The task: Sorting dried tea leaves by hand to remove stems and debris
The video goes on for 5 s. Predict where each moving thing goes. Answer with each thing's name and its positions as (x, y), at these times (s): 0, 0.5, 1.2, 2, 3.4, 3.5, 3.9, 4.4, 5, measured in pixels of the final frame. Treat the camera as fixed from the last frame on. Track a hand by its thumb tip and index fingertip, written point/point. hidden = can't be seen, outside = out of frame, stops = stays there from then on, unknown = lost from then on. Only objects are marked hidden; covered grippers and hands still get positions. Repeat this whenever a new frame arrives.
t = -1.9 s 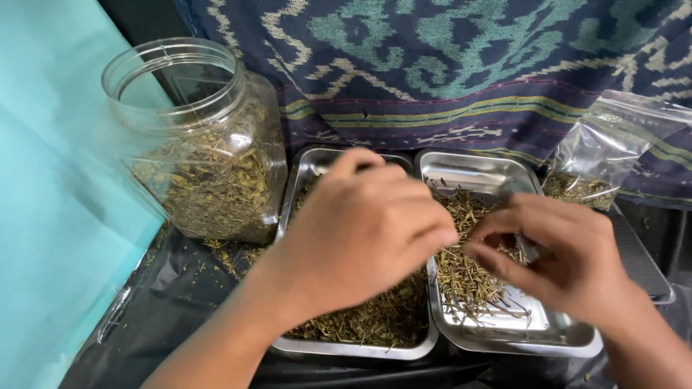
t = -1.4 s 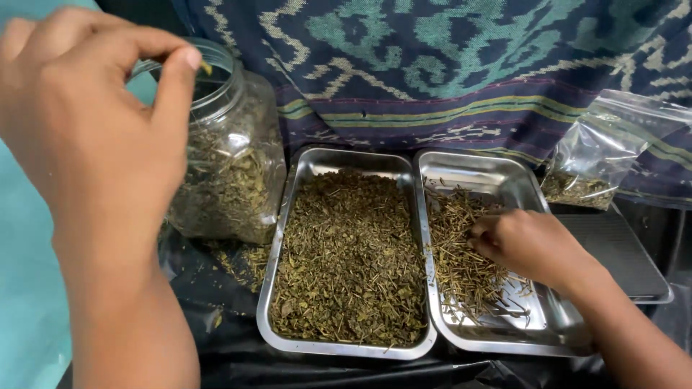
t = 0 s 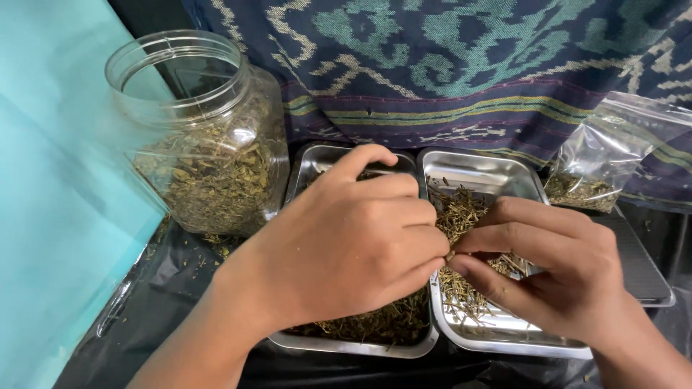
small dried tea leaf: (448, 258) (419, 252) (220, 51) hidden hidden hidden hidden hidden hidden
left hand: (449, 255)/(408, 264) (422, 229)/(395, 247) (202, 59)/(212, 67) (238, 73)/(239, 85) (254, 71)/(252, 77) (276, 72)/(268, 75) (349, 195)/(343, 208) (338, 191)/(340, 207) (338, 215)/(349, 186)
right hand: (453, 265)/(461, 252) (428, 259)/(429, 250) (385, 292)/(387, 279) (383, 282)/(385, 269) (378, 246)/(366, 233) (379, 252)/(365, 234) (383, 239)/(371, 235) (350, 247)/(347, 243) (416, 254)/(401, 231)

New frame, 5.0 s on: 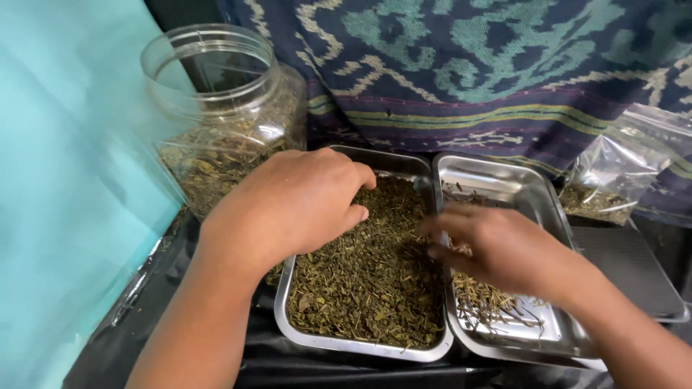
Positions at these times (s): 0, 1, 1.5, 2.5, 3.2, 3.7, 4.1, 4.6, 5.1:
dried tea leaf fragment: hidden hidden hidden hidden hidden hidden (430, 247) (433, 225) (227, 67)
left hand: (360, 214)/(370, 186) (364, 219)/(373, 184) (365, 223)/(375, 192) (418, 279)/(373, 278) (388, 240)/(375, 232) (385, 239)/(368, 228) (430, 266)/(392, 253) (431, 223)/(412, 226) (217, 68)/(214, 83)
right hand: (432, 256)/(417, 234) (463, 295)/(457, 278) (427, 299)/(431, 292) (433, 261)/(431, 254) (475, 259)/(469, 239) (424, 300)/(422, 290) (438, 252)/(442, 245) (437, 241)/(439, 221) (406, 261)/(406, 251)

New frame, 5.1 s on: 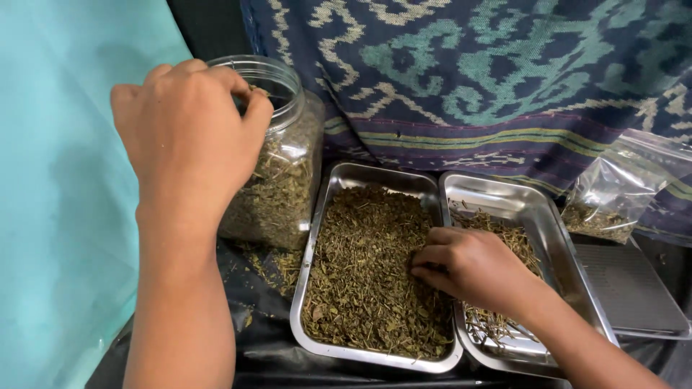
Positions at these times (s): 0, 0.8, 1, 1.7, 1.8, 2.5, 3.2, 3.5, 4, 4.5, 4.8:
left hand: (249, 92)/(244, 104) (399, 129)/(378, 127) (401, 134)/(377, 131) (403, 143)/(384, 142) (404, 150)/(384, 152) (400, 144)/(380, 146) (402, 146)/(381, 148) (400, 145)/(381, 146) (401, 154)/(378, 154) (404, 157)/(379, 154) (407, 162)/(386, 155)
right hand: (415, 273)/(415, 263) (421, 267)/(422, 263) (432, 257)/(430, 250) (423, 228)/(413, 212) (394, 207)/(393, 203) (373, 197)/(366, 215) (350, 245)/(344, 229) (364, 232)/(364, 227) (418, 250)/(417, 243) (403, 250)/(402, 244) (390, 263)/(382, 246)

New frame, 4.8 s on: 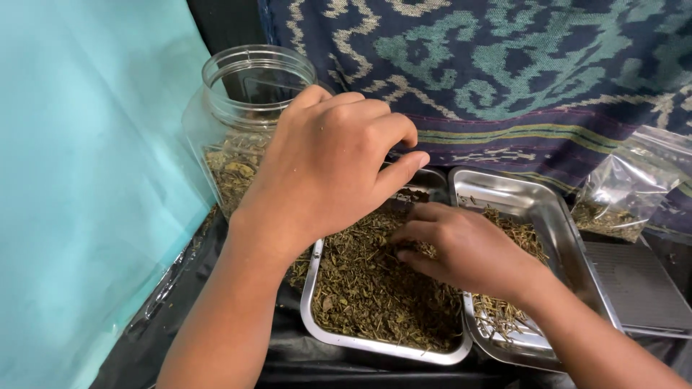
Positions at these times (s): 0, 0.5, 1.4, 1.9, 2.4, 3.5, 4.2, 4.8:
left hand: (424, 156)/(402, 148) (425, 159)/(405, 151) (427, 178)/(410, 162) (423, 175)/(404, 154) (421, 184)/(405, 164) (401, 204)/(391, 177) (399, 209)/(389, 181) (396, 210)/(366, 213)
right hand: (401, 258)/(392, 241) (396, 254)/(395, 247) (410, 208)/(409, 203) (377, 201)/(377, 204) (400, 225)/(380, 233) (389, 272)/(378, 258) (400, 268)/(388, 251) (402, 287)/(398, 274)

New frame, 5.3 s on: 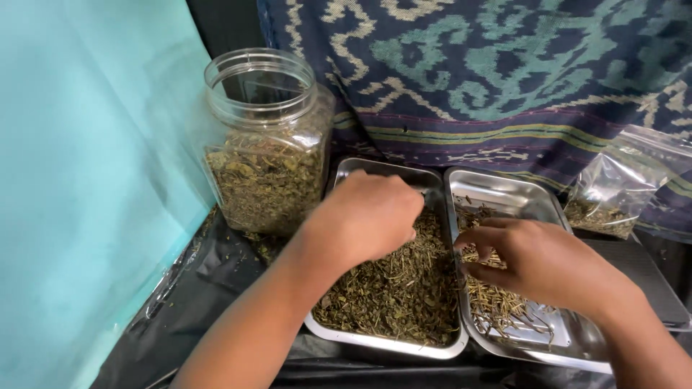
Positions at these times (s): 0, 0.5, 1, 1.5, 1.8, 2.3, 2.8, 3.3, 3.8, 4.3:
olive-brown dried tea leaf: hidden hidden (423, 151) (269, 56) hidden hidden hidden hidden hidden hidden
pinch of dried tea leaves: hidden hidden hidden hidden hidden hidden hidden (417, 170) (259, 67) hidden
left hand: (405, 229)/(388, 233) (394, 245)/(385, 248) (418, 150)/(416, 144) (256, 63)/(261, 64) (267, 64)/(279, 64) (401, 244)/(408, 222) (381, 230)/(386, 248) (417, 175)/(415, 171) (251, 68)/(251, 73) (324, 70)/(318, 64)
right hand: (467, 272)/(458, 248) (461, 277)/(452, 257) stops

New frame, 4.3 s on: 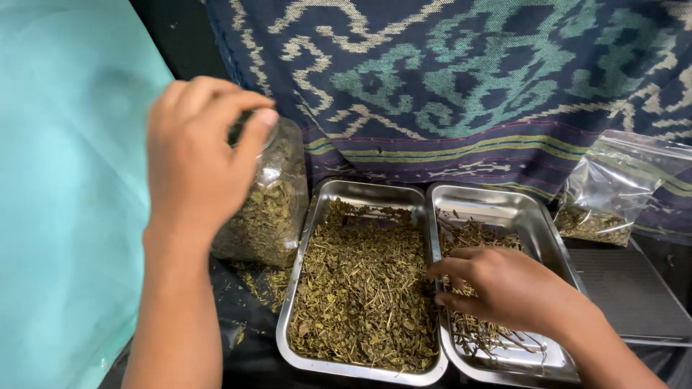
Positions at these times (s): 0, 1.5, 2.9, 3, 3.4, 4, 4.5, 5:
left hand: (269, 111)/(266, 104) (369, 262)/(366, 238) (376, 275)/(382, 248) (377, 274)/(382, 245) (376, 272)/(382, 241) (369, 267)/(375, 246) (371, 265)/(375, 241) (360, 259)/(366, 247)
right hand: (437, 302)/(427, 276) (431, 296)/(430, 290) (408, 310)/(397, 290) (397, 320)/(386, 304) (405, 317)/(418, 313) (414, 290)/(422, 278) (414, 291)/(412, 284) (461, 277)/(477, 287)

